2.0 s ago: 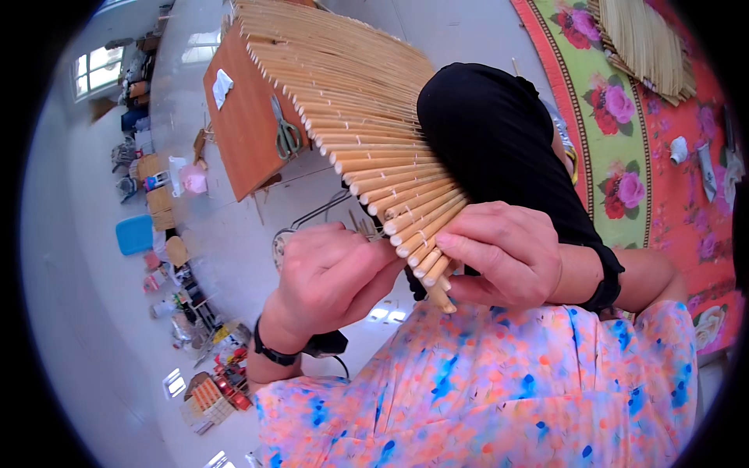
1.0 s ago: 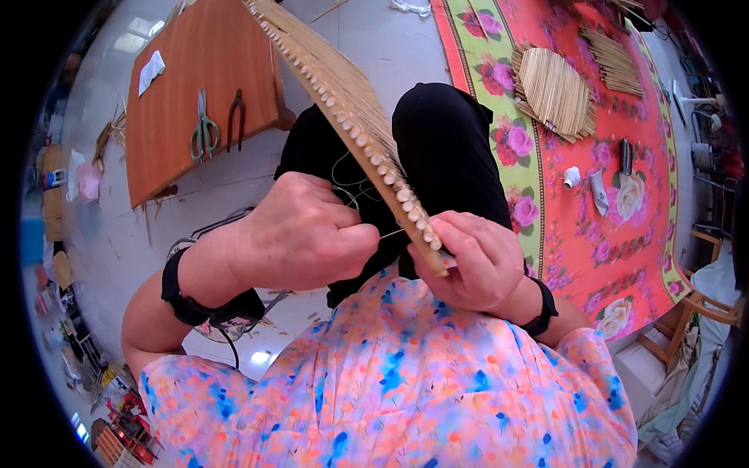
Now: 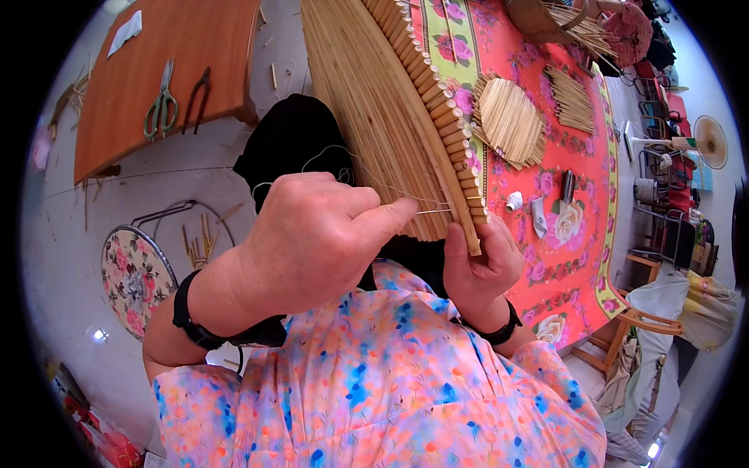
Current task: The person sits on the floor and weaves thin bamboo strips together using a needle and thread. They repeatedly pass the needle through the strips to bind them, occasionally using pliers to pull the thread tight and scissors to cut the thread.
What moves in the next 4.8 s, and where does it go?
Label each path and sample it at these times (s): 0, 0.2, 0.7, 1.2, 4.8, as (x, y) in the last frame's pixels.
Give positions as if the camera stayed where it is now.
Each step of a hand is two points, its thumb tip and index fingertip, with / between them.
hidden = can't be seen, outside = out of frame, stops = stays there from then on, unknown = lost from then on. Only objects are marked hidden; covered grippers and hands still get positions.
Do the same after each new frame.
needle with white thread: (431, 212) (430, 213) (428, 213) (430, 213) (369, 185)
right hand: (446, 225)/(465, 207) (445, 225)/(465, 206) (444, 225)/(466, 206) (441, 225)/(465, 205) (411, 229)/(442, 209)

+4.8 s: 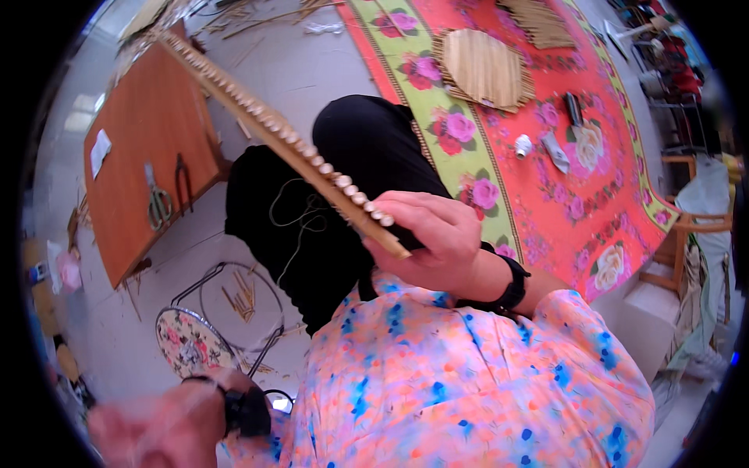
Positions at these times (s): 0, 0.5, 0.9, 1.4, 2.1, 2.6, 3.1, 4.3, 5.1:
woven bamboo stick panel: (281, 138) (300, 140) (300, 143) (302, 142) (300, 144) (300, 142) (263, 129) (262, 115) (259, 112)
needle with white thread: (298, 216) (348, 234) (351, 230) (353, 229) (353, 230) (352, 231) (326, 251) (305, 242) (302, 246)
right hand: (366, 235)/(379, 207) (388, 227)/(395, 194) (391, 225)/(398, 192) (393, 226)/(400, 194) (392, 226)/(399, 193) (388, 228)/(394, 195) (369, 258)/(363, 218) (355, 250)/(355, 204) (352, 241)/(345, 209)

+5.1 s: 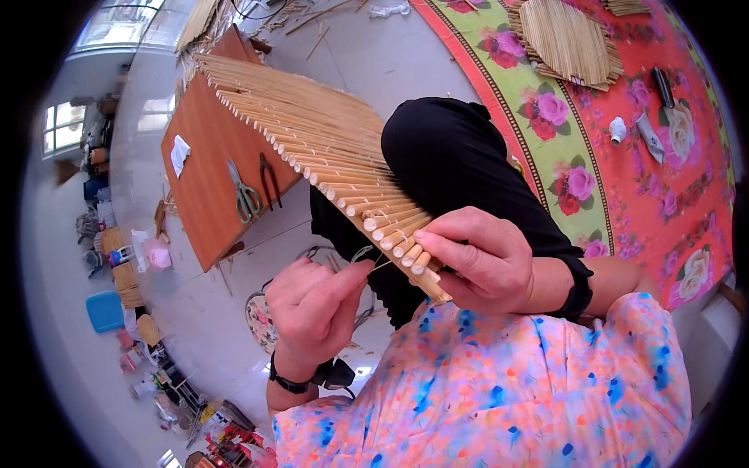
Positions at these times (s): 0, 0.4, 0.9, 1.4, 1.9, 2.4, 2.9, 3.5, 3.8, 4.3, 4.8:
needle with white thread: (383, 264) (375, 270) (375, 271) (367, 275) (369, 274) hidden hidden (376, 264) hidden hidden hidden
left hand: (358, 275)/(366, 265) (361, 275)/(368, 263) (364, 278)/(368, 263) (352, 286)/(358, 273) (356, 279)/(364, 267) (362, 283)/(362, 278) (354, 293)/(351, 288) (364, 270)/(365, 271) (380, 263)/(377, 267) (385, 260)/(363, 267) (383, 256)/(368, 257)
right hand: (433, 258)/(423, 235) (434, 260)/(420, 236) (426, 270)/(422, 236) (424, 277)/(416, 241) (422, 278)/(417, 245) (410, 291)/(406, 259) (410, 296)/(403, 262) (419, 270)/(414, 241) (419, 267)/(416, 240) (421, 265)/(417, 240) (428, 258)/(418, 237)

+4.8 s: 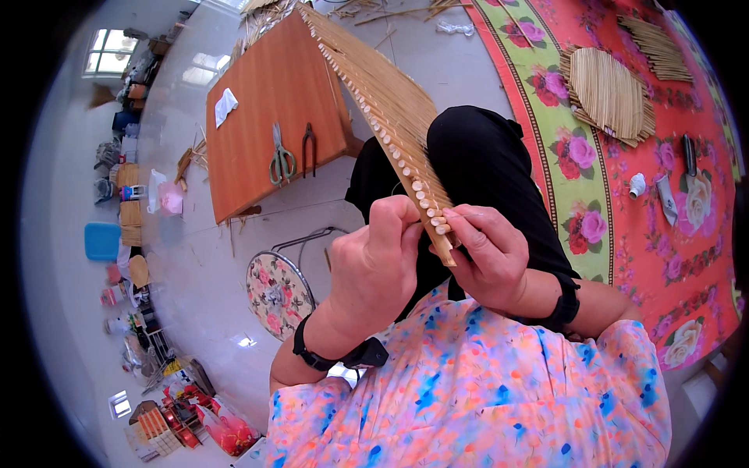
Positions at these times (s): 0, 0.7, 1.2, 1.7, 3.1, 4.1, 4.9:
woven bamboo stick panel: (390, 111) (391, 108) (438, 115) (427, 80) (418, 64) (408, 29) (428, 94)
left hand: (415, 223)/(406, 215) (409, 223)/(413, 201) (377, 199)/(364, 156) (510, 200)/(461, 131) (378, 69)/(350, 27) (255, 172)/(238, 164) (336, 150)/(323, 141)
right hand: (450, 239)/(450, 213) (451, 232)/(457, 205) (496, 195)/(510, 167) (506, 151)/(517, 122) (459, 10)/outside outside (498, 26)/(526, 41)

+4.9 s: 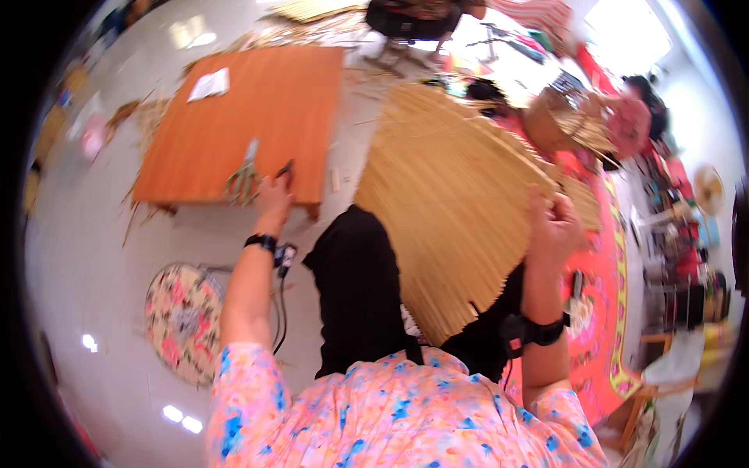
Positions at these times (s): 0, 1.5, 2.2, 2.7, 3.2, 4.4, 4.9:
woven bamboo stick panel: (451, 199) (444, 184) (437, 179) (447, 194) stops
needle with white thread: hidden hidden (472, 184) (384, 158) (477, 172) (444, 226) (467, 221)
dark metal pliers: (283, 175) (488, 221) (459, 226) (381, 206) (424, 222) (285, 174) (285, 174)
left hand: (286, 198)/(278, 182) (479, 254)/(473, 246) (458, 274)/(448, 268) (406, 260)/(401, 257) (412, 269)/(401, 257) (450, 245)/(475, 210) (455, 202)/(458, 186)
right hand: (531, 183)/(535, 196) (531, 191)/(527, 206) (501, 193)/(509, 209) (527, 183)/(534, 193) (505, 184)/(508, 172) (478, 258)/(478, 255) (538, 192)/(533, 178)

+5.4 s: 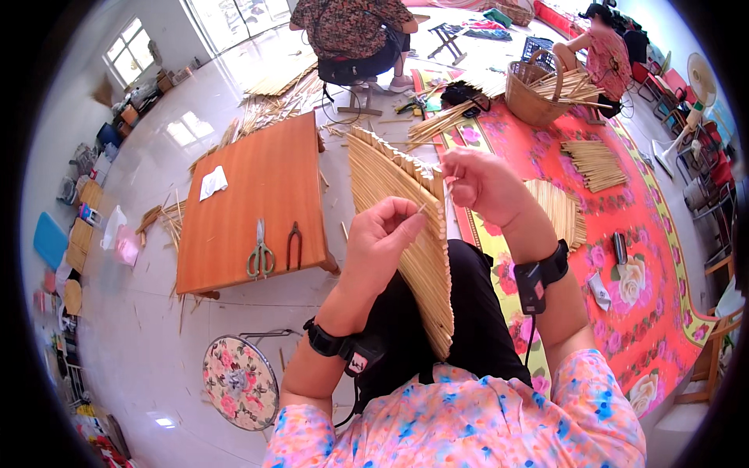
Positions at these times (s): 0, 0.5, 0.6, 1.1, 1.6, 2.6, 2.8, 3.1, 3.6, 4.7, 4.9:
woven bamboo stick panel: (410, 228) (410, 228) (410, 228) (410, 228) (410, 228) (410, 228) (410, 228) (408, 238) (417, 220) (418, 197) (414, 197)
needle with white thread: (421, 209) (401, 224) (395, 229) (404, 234) (384, 218) (177, 295) (357, 263) (398, 252) (200, 294) (378, 275) (371, 278)
left hand: (421, 216)/(418, 216) (394, 231)/(391, 234) (387, 237)/(384, 242) (403, 243)/(403, 242) (376, 222)/(375, 221) (164, 295)/(162, 289) (328, 248)/(319, 218) (393, 232)/(392, 223) (182, 283)/(185, 280) (376, 243)/(371, 231) (356, 247)/(359, 245)
right hand: (455, 149)/(446, 157) (557, 89)/(554, 93) (563, 87)/(561, 92) (651, 83)/(633, 61) (589, 139)/(606, 121) (443, 234)/(460, 200) (431, 238)/(434, 211) (423, 234)/(421, 228) (432, 246)/(433, 248) (406, 277)/(422, 234) (405, 283)/(417, 238)

